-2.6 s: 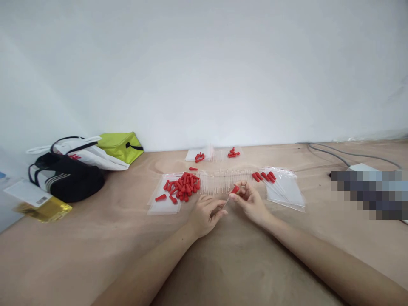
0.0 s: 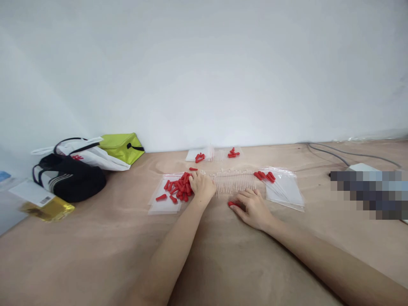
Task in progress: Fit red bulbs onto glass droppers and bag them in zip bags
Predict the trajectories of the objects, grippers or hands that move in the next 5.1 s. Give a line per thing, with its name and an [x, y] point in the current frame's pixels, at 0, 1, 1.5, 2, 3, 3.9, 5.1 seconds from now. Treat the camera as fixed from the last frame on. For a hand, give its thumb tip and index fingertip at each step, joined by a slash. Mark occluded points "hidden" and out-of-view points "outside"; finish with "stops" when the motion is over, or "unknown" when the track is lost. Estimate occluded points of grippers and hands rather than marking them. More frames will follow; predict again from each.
red rubber bulb: [233, 204] [235, 201] [233, 205] [233, 206] [235, 207] [234, 195] [271, 175]
left hand: [212, 180]/[206, 181] [217, 203]/[220, 202] [216, 205]/[223, 205] [218, 204]/[223, 208] [219, 205]/[223, 207] [220, 203]/[223, 205] [208, 197]/[209, 196]
right hand: [233, 206]/[233, 207] [234, 204]/[233, 201] [232, 206]/[227, 207] [233, 207]/[229, 208] [232, 209]/[231, 209] [228, 202]/[225, 193] [264, 178]/[271, 177]

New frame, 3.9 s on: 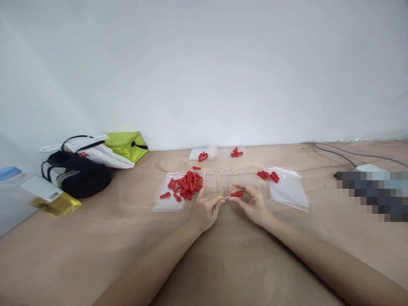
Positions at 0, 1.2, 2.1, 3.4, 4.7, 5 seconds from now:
red rubber bulb: [237, 194] [274, 174] hidden hidden hidden hidden
clear glass dropper tube: hidden hidden hidden [251, 182] [228, 208] [228, 208]
left hand: [223, 201]/[226, 203] [211, 195]/[212, 194] [194, 177]/[190, 176] [215, 208]/[216, 207] [217, 208]/[220, 212] [218, 209]/[219, 211]
right hand: [232, 200]/[229, 191] [267, 177]/[274, 176] [268, 178]/[280, 183] [251, 181]/[251, 184] [240, 206]/[227, 206] [240, 207]/[227, 208]

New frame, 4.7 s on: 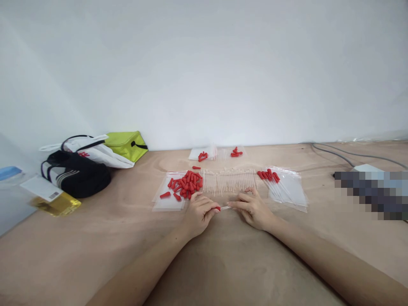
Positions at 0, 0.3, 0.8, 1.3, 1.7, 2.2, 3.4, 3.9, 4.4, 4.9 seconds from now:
red rubber bulb: [217, 208] [217, 208] [217, 215] [218, 215] [223, 198] [269, 177] hidden hidden hidden hidden
clear glass dropper tube: [228, 207] [228, 208] [230, 212] [229, 214] [236, 199] hidden hidden hidden hidden hidden
red rubber bulb: [196, 167] [196, 167] [196, 167] [196, 167] [196, 167] [196, 167] hidden [215, 205] stops
clear glass dropper tube: hidden hidden hidden hidden hidden hidden hidden [243, 183] [230, 204] [229, 204]
left hand: [217, 207]/[220, 211] [218, 208]/[219, 211] [222, 215]/[221, 216] [223, 216]/[222, 218] [215, 208]/[219, 196] [216, 209]/[219, 208] [207, 167]/[205, 174] [218, 207]/[220, 206] stops
right hand: [239, 206]/[226, 206] [240, 207]/[227, 207] [236, 212]/[231, 217] [231, 212]/[227, 219] [241, 199]/[238, 201] [269, 180]/[272, 180] [258, 179]/[259, 175] [252, 189]/[246, 186] [239, 207]/[235, 208] [239, 207]/[233, 209]

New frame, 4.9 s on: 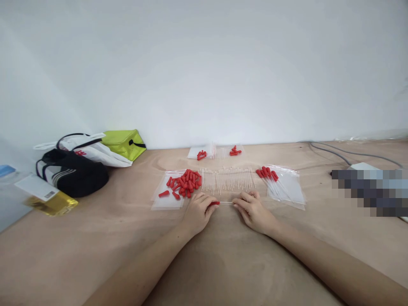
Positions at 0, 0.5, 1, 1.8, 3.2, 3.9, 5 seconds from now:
red rubber bulb: [215, 203] [219, 211] [217, 210] [218, 209] [254, 170] stops
clear glass dropper tube: [228, 202] [229, 209] [229, 210] [228, 209] hidden hidden [263, 182]
red rubber bulb: hidden hidden hidden hidden hidden [186, 190] [220, 201]
clear glass dropper tube: hidden hidden hidden hidden hidden [247, 177] [233, 200]
left hand: [218, 206]/[219, 205] [220, 211]/[222, 213] [222, 212]/[221, 213] [221, 210]/[222, 211] [216, 207]/[217, 206] [192, 186]/[188, 186] [221, 202]/[222, 204]
right hand: [238, 206]/[231, 207] [237, 208]/[233, 212] [236, 210]/[234, 215] [231, 210]/[232, 213] [255, 177]/[257, 181] [252, 185]/[252, 188] [241, 201]/[237, 203]

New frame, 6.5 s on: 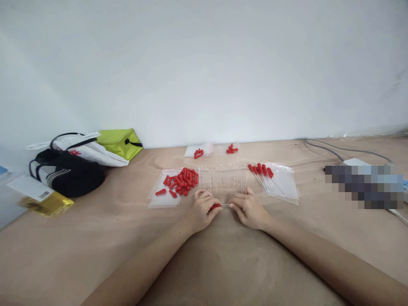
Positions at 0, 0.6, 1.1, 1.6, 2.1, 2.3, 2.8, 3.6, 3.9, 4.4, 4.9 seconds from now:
red rubber bulb: [216, 206] [217, 204] [253, 164] [252, 169] hidden hidden hidden hidden hidden hidden hidden
clear glass dropper tube: [227, 205] [226, 204] [259, 175] hidden hidden hidden hidden hidden hidden hidden hidden
red rubber bulb: [161, 192] [161, 192] [161, 192] [161, 192] [161, 192] [161, 190] [164, 181] [216, 197] [216, 199] [219, 207] [218, 207]
clear glass dropper tube: hidden hidden hidden hidden hidden hidden [246, 175] [228, 196] [228, 198] [229, 205] [228, 206]
left hand: [220, 207]/[220, 208] [220, 206]/[220, 206] [214, 205]/[216, 193] [215, 205]/[216, 202] [198, 188]/[197, 190] [172, 187]/[168, 185] [176, 185]/[175, 181] [219, 202]/[220, 196] [220, 201]/[222, 201] [224, 209]/[223, 212] [222, 208]/[220, 210]
right hand: [232, 204]/[231, 210] [227, 205]/[228, 207] [259, 174]/[259, 171] [258, 176]/[260, 175] [248, 173]/[251, 178] [247, 174]/[251, 177] [249, 177]/[247, 177] [236, 199]/[232, 200] [234, 201]/[230, 203] [235, 204]/[230, 206] [232, 206]/[230, 211]

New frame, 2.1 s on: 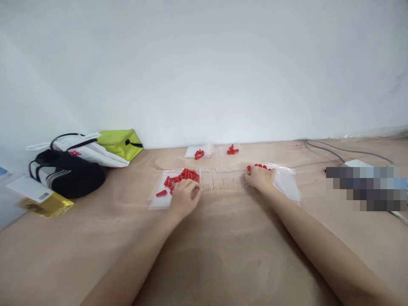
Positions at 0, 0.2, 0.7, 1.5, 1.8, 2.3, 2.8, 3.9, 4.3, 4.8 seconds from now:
red rubber bulb: [161, 193] [162, 192] [166, 182] [217, 199] [217, 201] [221, 209] [219, 209] [249, 166] [251, 168] [251, 169]
clear glass dropper tube: hidden hidden [247, 176] [229, 197] [229, 200] [230, 206] [230, 208] [254, 177] hidden hidden
left hand: [199, 189]/[198, 191] [172, 188]/[169, 186] [177, 186]/[176, 182] [220, 203]/[222, 197] [222, 203]/[223, 202] [225, 210]/[225, 213] [224, 209]/[222, 212] [216, 203]/[218, 192] [216, 203]/[219, 198] [208, 192]/[205, 195]
right hand: [249, 174]/[252, 179] [248, 174]/[252, 178] [250, 178]/[249, 178] [237, 201]/[233, 202] [236, 203]/[232, 204] [237, 205]/[231, 207] [233, 207]/[232, 212] [254, 175]/[254, 173] [256, 175]/[256, 175] [251, 178]/[252, 179]

